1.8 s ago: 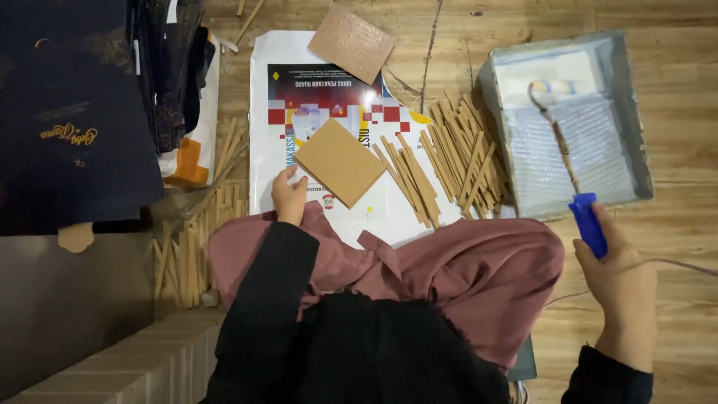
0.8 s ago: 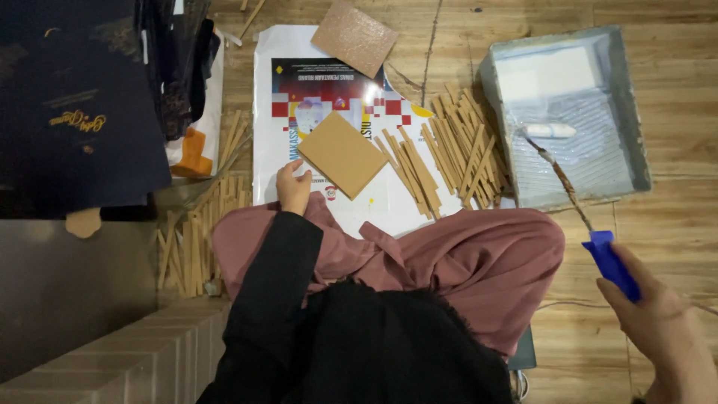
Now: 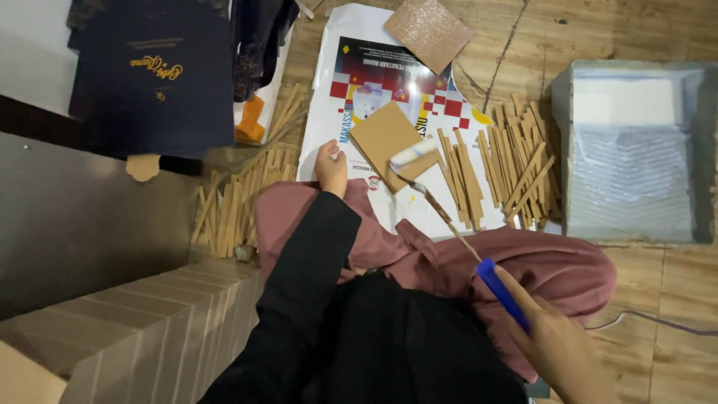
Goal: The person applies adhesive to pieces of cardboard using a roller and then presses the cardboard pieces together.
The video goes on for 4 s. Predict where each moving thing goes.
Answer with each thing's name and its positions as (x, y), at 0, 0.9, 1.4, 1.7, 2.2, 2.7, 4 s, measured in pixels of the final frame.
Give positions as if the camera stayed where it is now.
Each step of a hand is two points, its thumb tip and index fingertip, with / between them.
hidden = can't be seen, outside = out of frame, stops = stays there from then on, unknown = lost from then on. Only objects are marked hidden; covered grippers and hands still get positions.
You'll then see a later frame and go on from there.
paint roller with blue handle: (454, 230) (453, 202) (444, 206) (429, 206) (429, 209) (441, 211) (456, 219)
left hand: (338, 154)/(335, 142) (343, 155)/(337, 145) (333, 151)/(334, 144) (320, 150)/(322, 143) (326, 152)/(330, 149) (376, 222)/(368, 220) (344, 174)/(343, 179)
right hand: (501, 321)/(500, 266) (500, 280)/(489, 232) (485, 281)/(483, 234) (479, 281)/(464, 235) (484, 292)/(468, 243) (487, 283)/(471, 235) (495, 301)/(491, 252)

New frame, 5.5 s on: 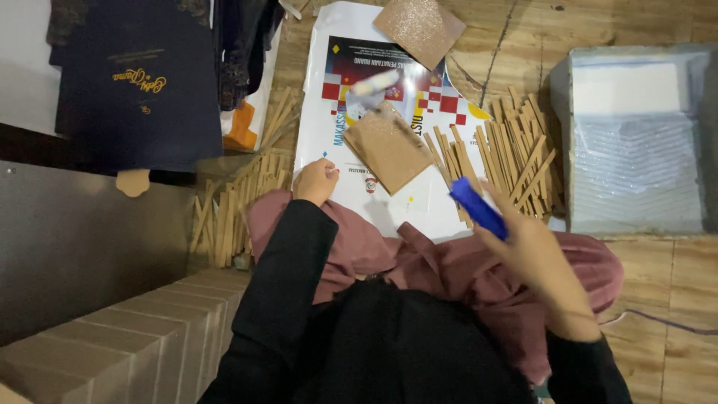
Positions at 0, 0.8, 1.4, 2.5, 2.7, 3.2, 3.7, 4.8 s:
paint roller with blue handle: (432, 157) (657, 215) (617, 182) stops
brown cardboard rectangle: (388, 148) (394, 158) (386, 159) (377, 142) (378, 144) (367, 109) (363, 77) (369, 93)
left hand: (334, 171)/(332, 168) (339, 152)/(344, 146) (341, 163)/(333, 155) (357, 176)/(355, 169) (358, 174)/(353, 170) (334, 159)/(333, 150) (328, 123)/(327, 118) (342, 140)/(339, 136)
right hand: (474, 235)/(478, 180) (626, 298)/(652, 297) (524, 183)/(525, 171) (411, 156)/(408, 161) (425, 152)/(420, 154) (460, 142)/(454, 136) (443, 140)/(438, 136) (362, 154)/(373, 140)

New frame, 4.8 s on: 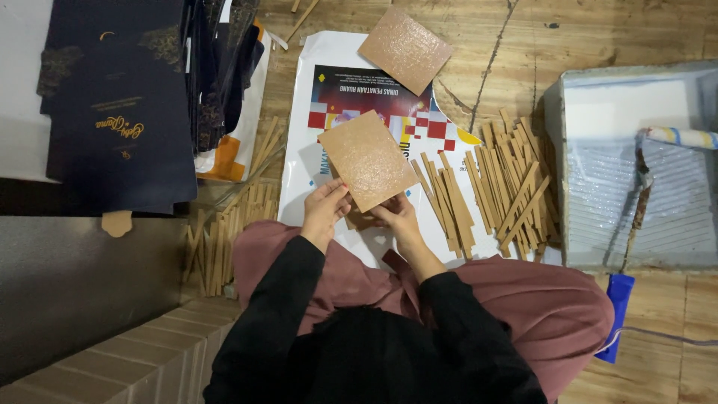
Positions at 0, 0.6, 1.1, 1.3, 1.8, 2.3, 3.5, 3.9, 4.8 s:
paint roller with blue handle: (635, 230) (635, 230) (635, 230) (635, 230) (635, 230) (648, 190) (678, 229) (669, 214) (635, 241)
brown cardboard rectangle: (368, 160) (364, 128) (341, 54) (349, 62) stops
brown cardboard rectangle: (368, 217) (374, 198) (364, 171) (366, 173) (381, 158) (376, 170) (378, 175) (378, 176) (377, 170)
left hand: (347, 187)/(345, 180) (335, 161)/(332, 156) (291, 91)/(289, 84) (295, 113)/(292, 110) (354, 189)/(352, 183) (355, 193)/(354, 188) (357, 199)/(357, 192) stops
right hand: (366, 206)/(378, 187) (383, 206)/(384, 208) (386, 200)/(384, 201) (388, 201)/(386, 203) (397, 200)/(395, 201) (617, 206)/(628, 204) (695, 322)/(711, 288) (683, 302)/(708, 270) (648, 353)/(661, 320)

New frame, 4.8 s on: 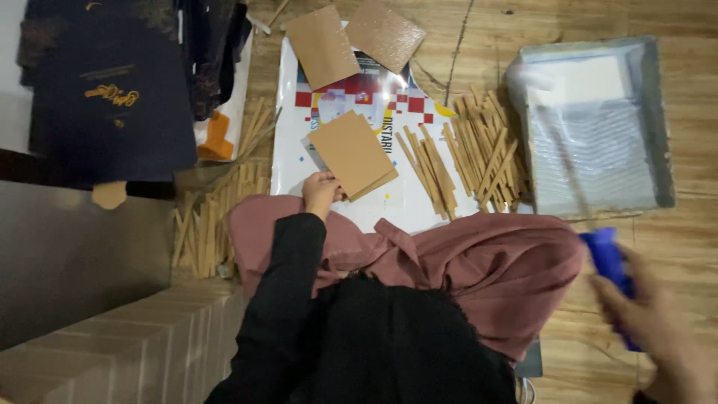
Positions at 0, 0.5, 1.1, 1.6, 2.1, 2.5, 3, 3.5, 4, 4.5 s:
paint roller with blue handle: (577, 193) (412, 225) (375, 183) (405, 219) (377, 190) (389, 216) (364, 195) (399, 235) (412, 249) (428, 238)
left hand: (337, 182)/(335, 177) (335, 184)/(328, 167) (333, 186)/(321, 164) (335, 186)/(321, 166) (333, 185)/(325, 163) (311, 174)/(290, 156) (288, 169)/(265, 155) (290, 165)/(270, 156) stops
right hand: (594, 280)/(602, 253) (451, 301)/(452, 253) (419, 250)/(410, 210) (455, 297)/(442, 249) (418, 262)/(417, 220) (443, 294)/(430, 250) (419, 262)/(402, 221) (453, 314)/(439, 265) (469, 333)/(457, 279) (487, 323)/(471, 266)

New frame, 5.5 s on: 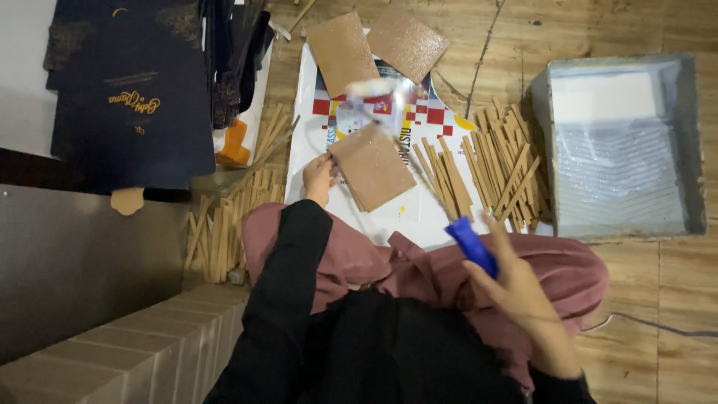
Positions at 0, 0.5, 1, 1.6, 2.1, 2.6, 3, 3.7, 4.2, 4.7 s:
paint roller with blue handle: (424, 180) (673, 167) (627, 202) (602, 188) stops
brown cardboard rectangle: (371, 166) (381, 169) (367, 153) (312, 132) (293, 121) (294, 122) (289, 113) stops
left hand: (333, 161)/(329, 155) (334, 158)/(334, 156) (317, 149)/(316, 146) (272, 146)/(271, 145) (259, 147)/(257, 147) (262, 151)/(254, 149) (319, 164)/(308, 160) (355, 177)/(345, 170) stops
right hand: (467, 268)/(479, 215) (623, 259)/(663, 243) (603, 274)/(626, 263) (568, 224)/(596, 204) (440, 208)/(444, 186) (437, 206)/(442, 179) (422, 206)/(423, 184) (402, 183)/(409, 169) (401, 189)/(409, 173) (401, 193)/(409, 175)

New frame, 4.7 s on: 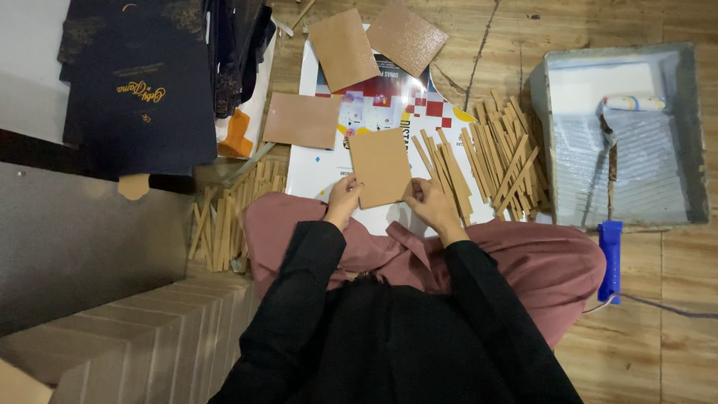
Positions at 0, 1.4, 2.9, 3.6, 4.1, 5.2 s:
stack of brown cardboard pieces: (380, 167) (388, 137) (369, 189) stops
left hand: (365, 183)/(356, 175) (395, 205)/(374, 204) (358, 208)/(341, 203) (340, 198)/(334, 192) stops
right hand: (406, 199)/(414, 181) (434, 190)/(436, 178) (398, 212)/(401, 201) (414, 205)/(412, 192) (409, 206)/(410, 193) (400, 207)/(406, 197)

